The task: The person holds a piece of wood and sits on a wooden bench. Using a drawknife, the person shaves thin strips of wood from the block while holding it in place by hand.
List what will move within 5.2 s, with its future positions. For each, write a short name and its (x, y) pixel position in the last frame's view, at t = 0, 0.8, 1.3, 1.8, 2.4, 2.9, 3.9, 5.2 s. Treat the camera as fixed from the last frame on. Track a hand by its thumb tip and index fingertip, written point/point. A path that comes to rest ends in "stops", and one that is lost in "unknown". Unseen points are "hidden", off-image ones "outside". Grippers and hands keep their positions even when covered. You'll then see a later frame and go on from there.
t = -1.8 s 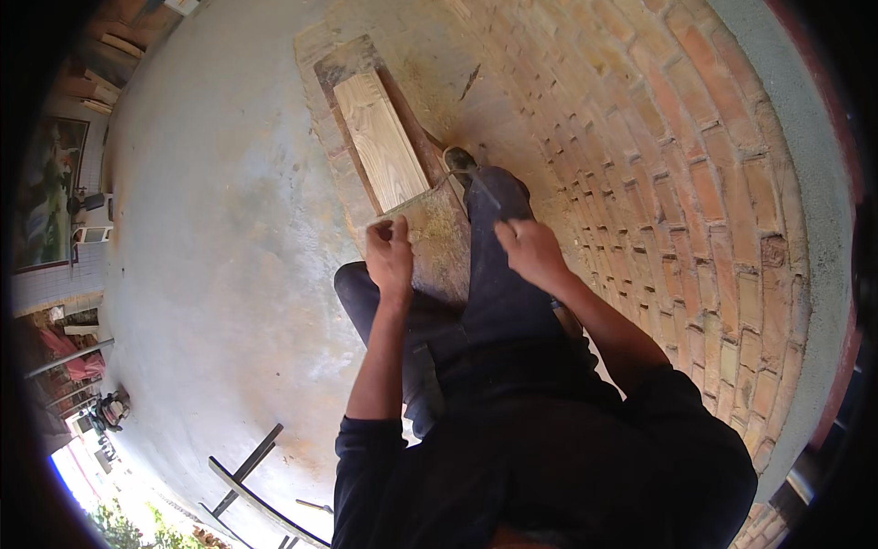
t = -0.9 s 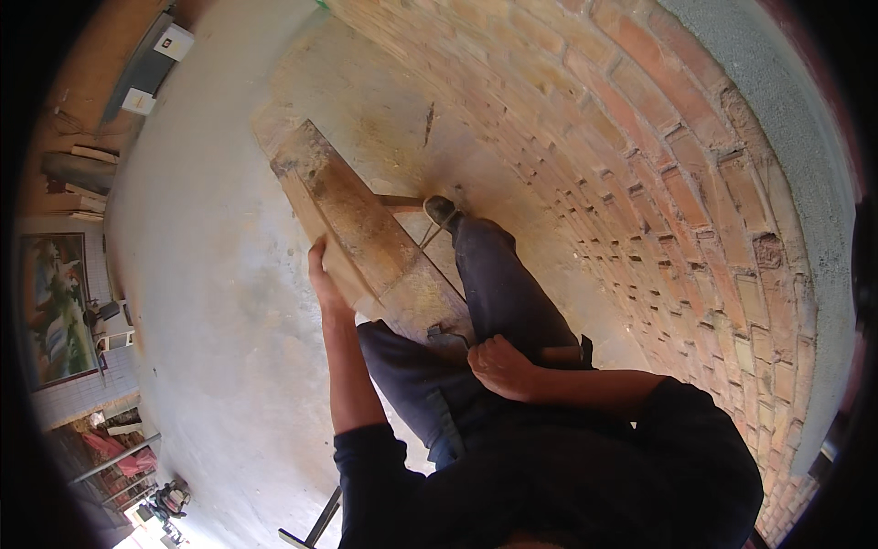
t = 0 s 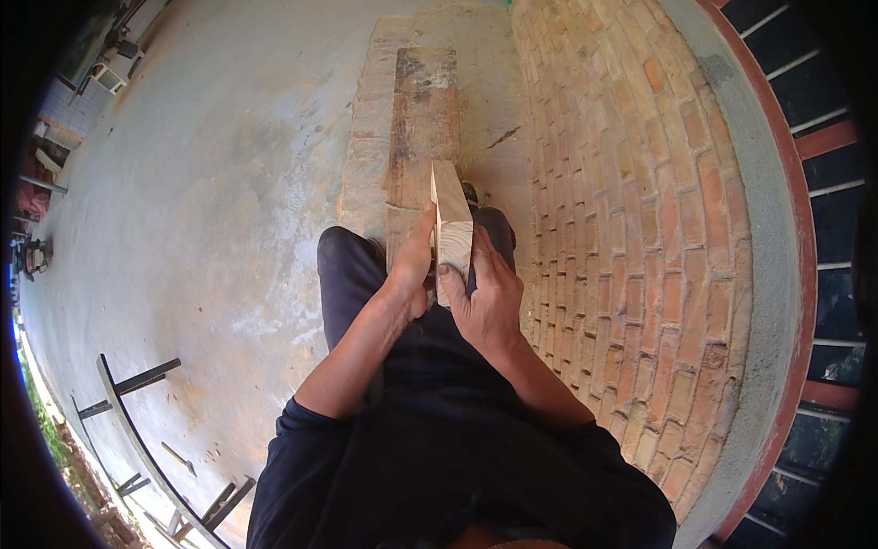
pale grooved wooden block with a knot: (450, 226) (444, 219) (430, 228) (409, 194) (453, 286) (458, 302) (482, 312) (481, 313)
left hand: (426, 202)/(467, 219) (431, 204)/(460, 210) (417, 224)/(445, 224) (367, 198)/(372, 179) (467, 321)/(456, 298) (476, 337)/(467, 303) (484, 330)/(481, 278) (490, 337)/(486, 283)
right hand: (442, 266)/(475, 226) (434, 246)/(464, 209) (419, 281)/(451, 236) (513, 269)/(506, 231) (499, 273)/(500, 242) (494, 263)/(495, 237) (501, 255)/(497, 236) (491, 261)/(498, 237)

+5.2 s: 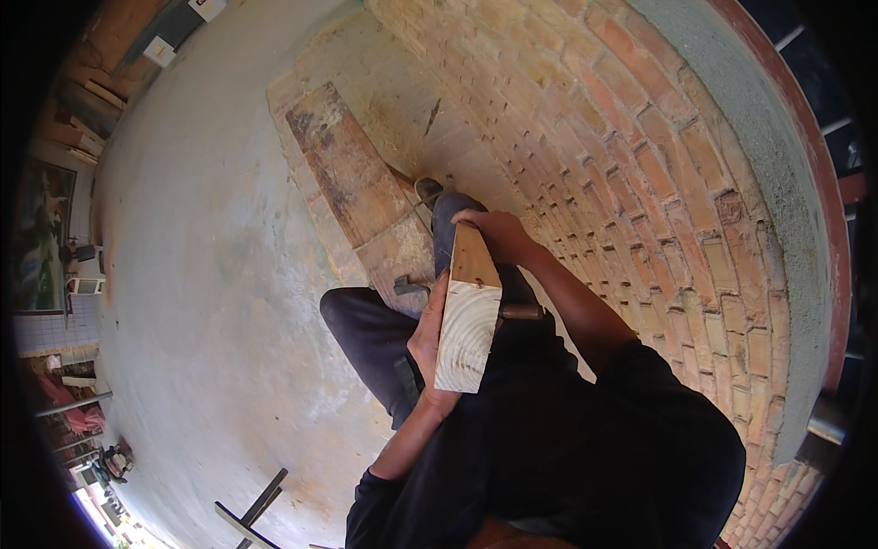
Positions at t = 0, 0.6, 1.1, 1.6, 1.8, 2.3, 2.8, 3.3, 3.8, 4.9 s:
pale grooved wooden block with a knot: (469, 302) (347, 281) (376, 307) (364, 322) (359, 325) (349, 327) (356, 328) (360, 322) (374, 311) (361, 340)
left hand: (487, 320)/(449, 277) (278, 298)/(297, 267) (326, 303)/(348, 274) (333, 310)/(359, 290) (336, 314)/(362, 300) (340, 306)/(355, 302) (325, 314)/(348, 289) (332, 304)/(355, 275) (338, 298)/(366, 268) (353, 342)/(372, 318)
right hand: (466, 243)/(458, 219) (460, 272)/(447, 244) (402, 325)/(391, 268) (370, 363)/(353, 301) (364, 366)/(343, 304) (356, 368)/(339, 305) (358, 359)/(346, 301) (356, 355)/(343, 299) (371, 333)/(363, 288) (403, 408)/(374, 372)

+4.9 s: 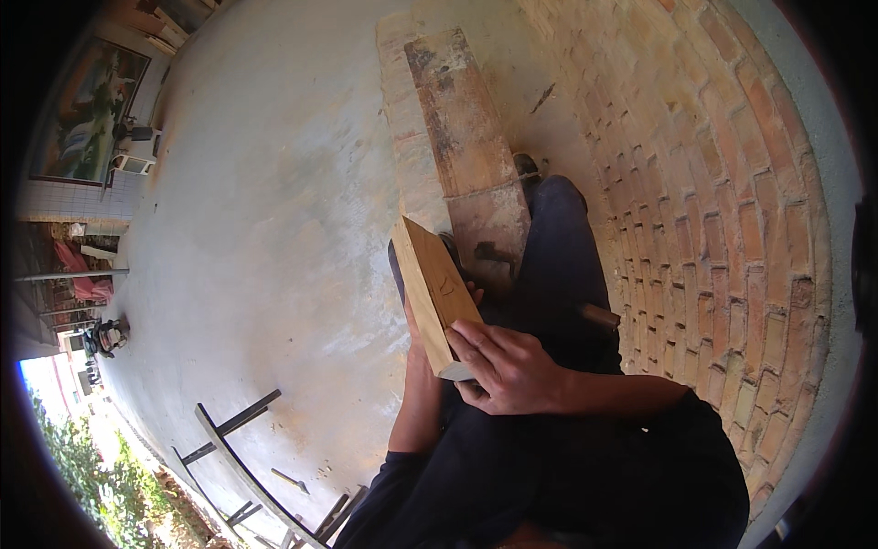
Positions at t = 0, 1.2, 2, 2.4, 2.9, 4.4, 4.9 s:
pale grooved wooden block with a knot: (436, 294) (482, 285) (545, 263) (581, 262) (583, 263) (642, 257) (633, 255)
left hand: (420, 293)/(448, 274) (440, 253)/(502, 246) (530, 225)/(561, 229) (548, 206)/(582, 217) (546, 210)/(579, 214) (640, 253)/(591, 235) (621, 245)/(604, 229)
right hand: (464, 379)/(453, 333) (495, 281)/(499, 261) (579, 212)/(570, 194) (594, 213)/(578, 193) (592, 214)/(575, 196) (667, 253)/(659, 227) (654, 242)/(640, 223)

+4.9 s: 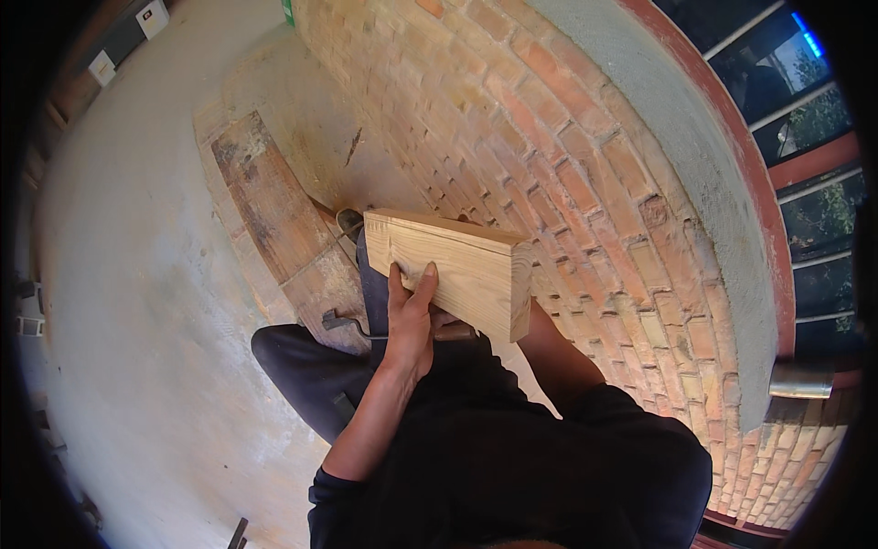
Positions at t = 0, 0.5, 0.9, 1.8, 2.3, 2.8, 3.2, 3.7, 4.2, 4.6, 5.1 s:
pale grooved wooden block with a knot: (447, 270) (405, 289) (389, 293) (427, 262) (327, 270) (356, 309) (329, 270) (429, 223) (521, 291) (514, 350) (516, 357)
left hand: (430, 267)/(417, 256) (374, 282)/(397, 269) (362, 290)/(391, 278) (428, 285)/(414, 259) (381, 298)/(354, 266) (374, 307)/(341, 282) (370, 292)/(335, 260) (420, 220)/(420, 199) (363, 255)/(364, 257) (333, 287)/(336, 288) (341, 290)/(343, 292)
right hand: (457, 251)/(440, 239) (407, 234)/(392, 235) (391, 242)/(378, 235) (529, 246)/(482, 251) (417, 269)/(405, 232) (387, 263)/(375, 232) (414, 265)/(405, 229) (559, 264)/(551, 221) (531, 301)/(537, 287) (520, 354)/(523, 344) (534, 360)/(534, 349)

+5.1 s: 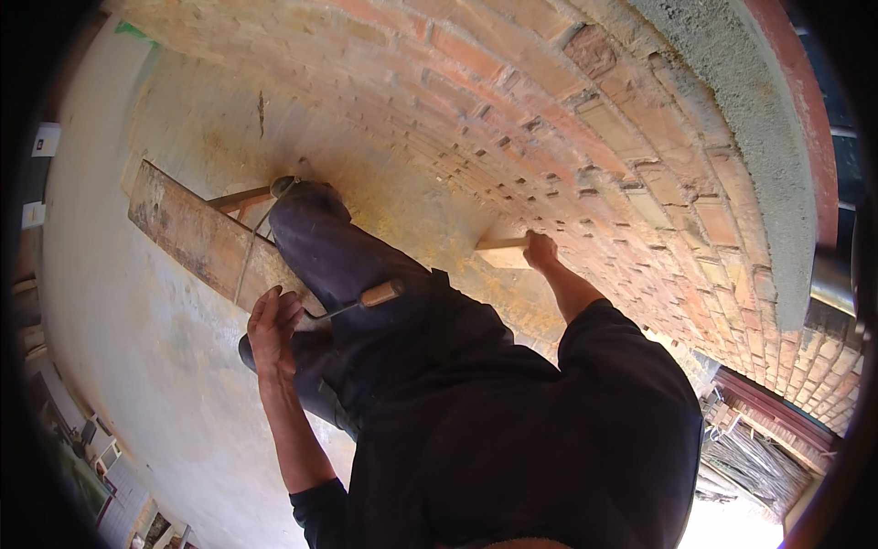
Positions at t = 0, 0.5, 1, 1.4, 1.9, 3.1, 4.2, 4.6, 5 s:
wooden block with wavy grain and a dark edge: hidden hidden hidden (564, 391) (561, 390) (304, 430) (257, 386) (187, 287) (196, 257)
bent metal scraper with a wooden handle: (339, 310) (339, 310) (339, 310) (327, 293) (322, 296) (272, 370) (300, 334) (309, 322) (307, 315)
left hand: (270, 292)/(278, 289) (275, 308)/(281, 305) (367, 465)/(369, 461) (571, 425)/(587, 428) (544, 402)/(560, 380) (318, 470)/(303, 430) (294, 422)/(282, 399) (205, 330)/(208, 312) (211, 292)/(215, 281)
right hand: (530, 249)/(527, 236) (527, 223)/(529, 211) (275, 232)/(270, 228) (298, 281)/(303, 269) (304, 297)/(305, 284) (300, 408)/(301, 404) (290, 309)/(294, 296) (350, 316)/(340, 302) (345, 297)/(342, 290)

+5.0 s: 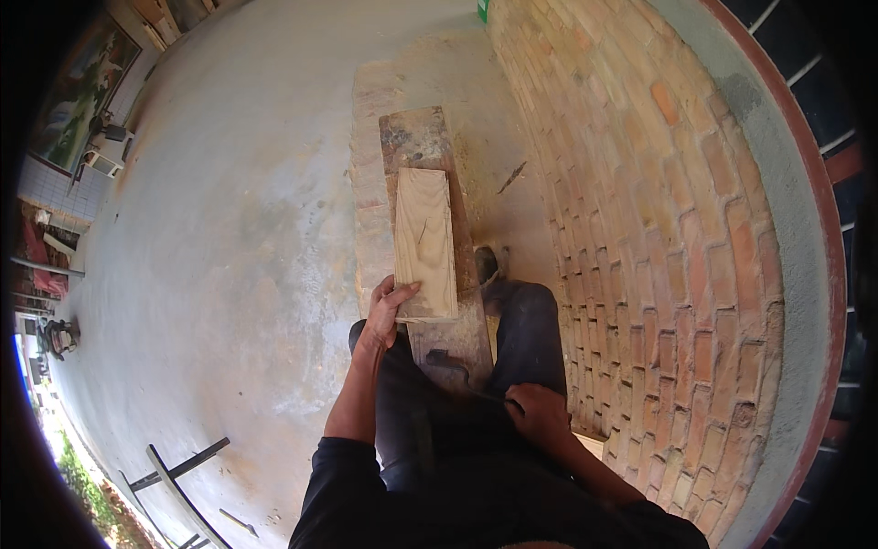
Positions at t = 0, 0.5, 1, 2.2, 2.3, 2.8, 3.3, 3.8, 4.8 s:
wooden block with wavy grain and a dark edge: (425, 244) (409, 225) (410, 226) (414, 220) (413, 214) (413, 224) stops
bent metal scraper with a wooden handle: (483, 394) (482, 392) (485, 400) (484, 392) (485, 393) (480, 357) (545, 348) (574, 329) (442, 191)
thin rope loop: (466, 292) (466, 292) (466, 292) (466, 292) (466, 292) (466, 292) (444, 303) (429, 294) (426, 156)
left hand: (414, 286)/(417, 277) (404, 264)/(404, 257) (443, 295)/(426, 269) (449, 271)/(419, 238) (446, 262)/(415, 231) (409, 261)/(382, 245) (411, 314)/(398, 305) (384, 290)/(376, 290) (412, 157)/(413, 155)
right hand: (509, 404)/(514, 399) (509, 403)/(514, 400) (505, 412)/(509, 402) (506, 408)/(511, 403) (508, 411)/(511, 408) (511, 377)/(517, 376) (550, 387)/(544, 396) (566, 375)/(555, 381) (453, 250)/(443, 255)

